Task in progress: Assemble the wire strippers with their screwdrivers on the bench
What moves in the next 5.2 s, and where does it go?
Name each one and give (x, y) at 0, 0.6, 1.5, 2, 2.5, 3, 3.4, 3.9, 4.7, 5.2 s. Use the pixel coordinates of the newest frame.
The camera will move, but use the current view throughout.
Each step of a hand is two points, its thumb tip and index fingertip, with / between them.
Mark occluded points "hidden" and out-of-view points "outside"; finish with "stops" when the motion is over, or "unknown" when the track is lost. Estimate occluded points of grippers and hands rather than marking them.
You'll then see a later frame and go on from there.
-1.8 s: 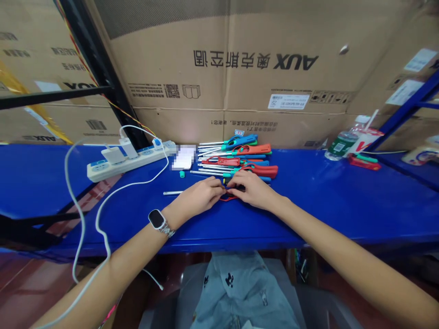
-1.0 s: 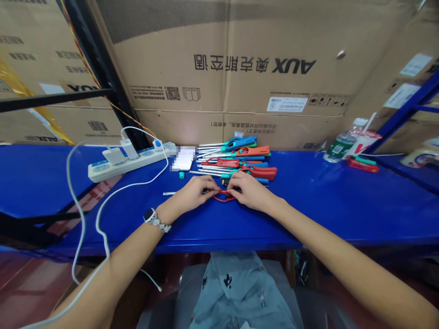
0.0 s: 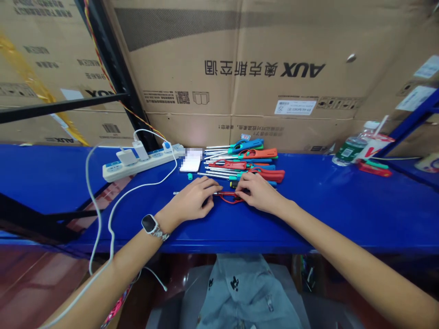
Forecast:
red lighter cover shell: (233, 165) (233, 165) (233, 165) (228, 162) (242, 161) (250, 165) (241, 157) (235, 156) stops
left hand: (211, 197)/(224, 192) (220, 177)/(225, 178) (226, 169)/(229, 171) (218, 166)/(221, 167) (228, 166)/(230, 166) (226, 171)/(227, 173) (229, 162)/(231, 162) (220, 153)/(225, 151) (221, 157)/(223, 157) (218, 156)/(219, 157)
right hand: (236, 192)/(236, 195) (248, 174)/(249, 180) (258, 174)/(258, 177) (226, 167)/(230, 164) (249, 168)/(250, 170) (257, 169)/(253, 168) (245, 160)/(246, 156) (259, 172)/(262, 173) (271, 183)/(271, 178) (263, 175)/(265, 173)

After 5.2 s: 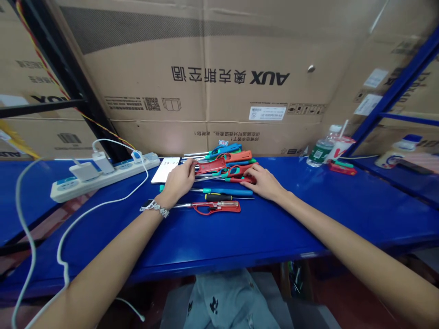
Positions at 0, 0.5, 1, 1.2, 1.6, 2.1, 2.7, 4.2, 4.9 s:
red lighter cover shell: (211, 165) (201, 159) (202, 160) (193, 153) (210, 173) (202, 171) (211, 170) (215, 168) (215, 168)
small green trigger piece: hidden hidden hidden hidden hidden hidden hidden (207, 168) (224, 182)
red utility lighter with green trigger: (237, 179) (234, 180) (235, 179) (234, 179) (252, 184) stops
left hand: (193, 165)/(196, 165) (184, 160)/(188, 161) (185, 161)/(189, 163) (176, 158)/(181, 158) (190, 173)/(196, 174) (183, 171)/(188, 172) (196, 168)/(200, 170) (211, 169)/(208, 172) (224, 181)/(221, 184)
right hand: (242, 182)/(244, 179) (240, 181)/(238, 172) (240, 184)/(236, 175) (241, 173)/(238, 166) (224, 168)/(215, 151) (232, 155)/(224, 145) (229, 156)/(231, 144) (235, 160)/(230, 149) (226, 184)/(225, 185)

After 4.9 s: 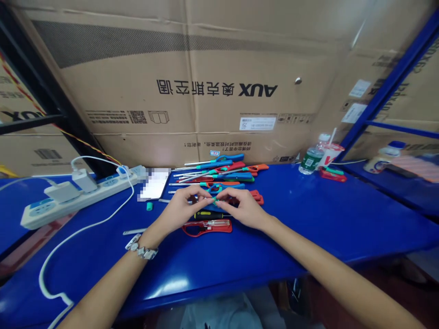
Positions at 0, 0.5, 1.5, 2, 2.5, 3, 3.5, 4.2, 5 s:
small green trigger piece: (214, 200) (211, 202) (213, 209) (212, 210) (186, 228) (192, 232) (197, 229) (198, 227) (202, 229)
left hand: (214, 199)/(211, 202) (214, 210)/(216, 201) (213, 213)/(216, 210) (211, 217)/(216, 207) (187, 223)/(188, 225) (189, 229)/(193, 227) (189, 226)/(193, 230) (193, 225)/(199, 226) (194, 233)/(195, 233)
right hand: (216, 203)/(215, 202) (212, 204)/(215, 203) (215, 216)/(213, 208) (212, 210)/(216, 217) (214, 236)/(205, 230) (215, 241)/(204, 237) (215, 240)/(204, 237) (216, 239)/(207, 236) (202, 230)/(202, 229)

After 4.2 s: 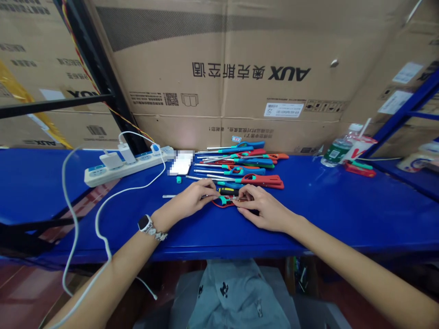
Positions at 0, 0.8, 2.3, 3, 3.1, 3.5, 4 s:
left hand: (218, 196)/(223, 199) (219, 203)/(220, 204) (220, 206)/(222, 209) (220, 197)/(220, 201) (219, 196)/(220, 200) (214, 195)/(218, 199) (217, 198)/(220, 200)
right hand: (240, 209)/(230, 207) (226, 202)/(225, 202) (229, 199)/(228, 201) stops

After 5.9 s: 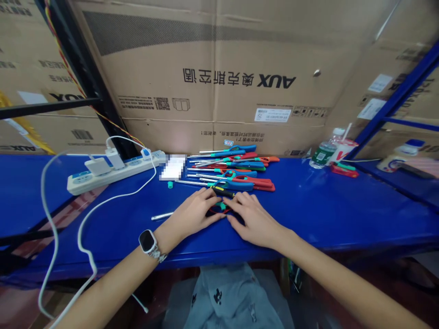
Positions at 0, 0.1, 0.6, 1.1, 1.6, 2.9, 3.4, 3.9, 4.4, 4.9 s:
left hand: (223, 214)/(223, 203) (223, 213)/(224, 203) (221, 212)/(224, 203) (221, 211)/(223, 203) (229, 209)/(236, 204) (228, 209)/(231, 206) (172, 184)/(176, 182) (186, 181)/(184, 179) (220, 174)/(222, 176) (209, 165)/(210, 169)
right hand: (228, 214)/(221, 200) (235, 209)/(227, 196) (243, 211)/(235, 201) (242, 220)/(232, 201) (250, 214)/(236, 199) (235, 208)/(237, 207) (221, 191)/(220, 193) (225, 187)/(223, 186) (246, 174)/(242, 172) (238, 170)/(234, 170)

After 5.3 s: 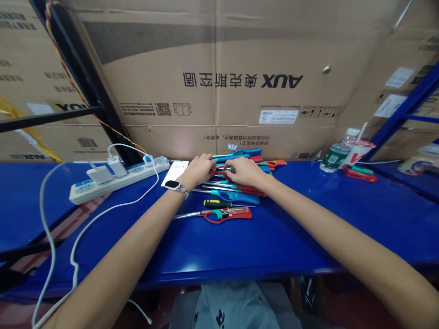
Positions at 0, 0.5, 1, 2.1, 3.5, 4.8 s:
open red lighter body with metal nozzle: (222, 214) (222, 214) (222, 214) (216, 216) (219, 217) (220, 223)
red lighter cover shell: (221, 169) (226, 200) (225, 221) (222, 220) (227, 221) (226, 226)
left hand: (211, 171)/(213, 172) (229, 201)/(230, 186) (216, 220)/(217, 209) (216, 226)/(215, 210) (225, 224)/(223, 211) (219, 228)/(225, 215)
right hand: (227, 172)/(224, 171) (243, 183)/(241, 190) (242, 200)/(234, 200) (233, 217)/(231, 207) (235, 219)/(235, 213) (232, 231)/(234, 219)

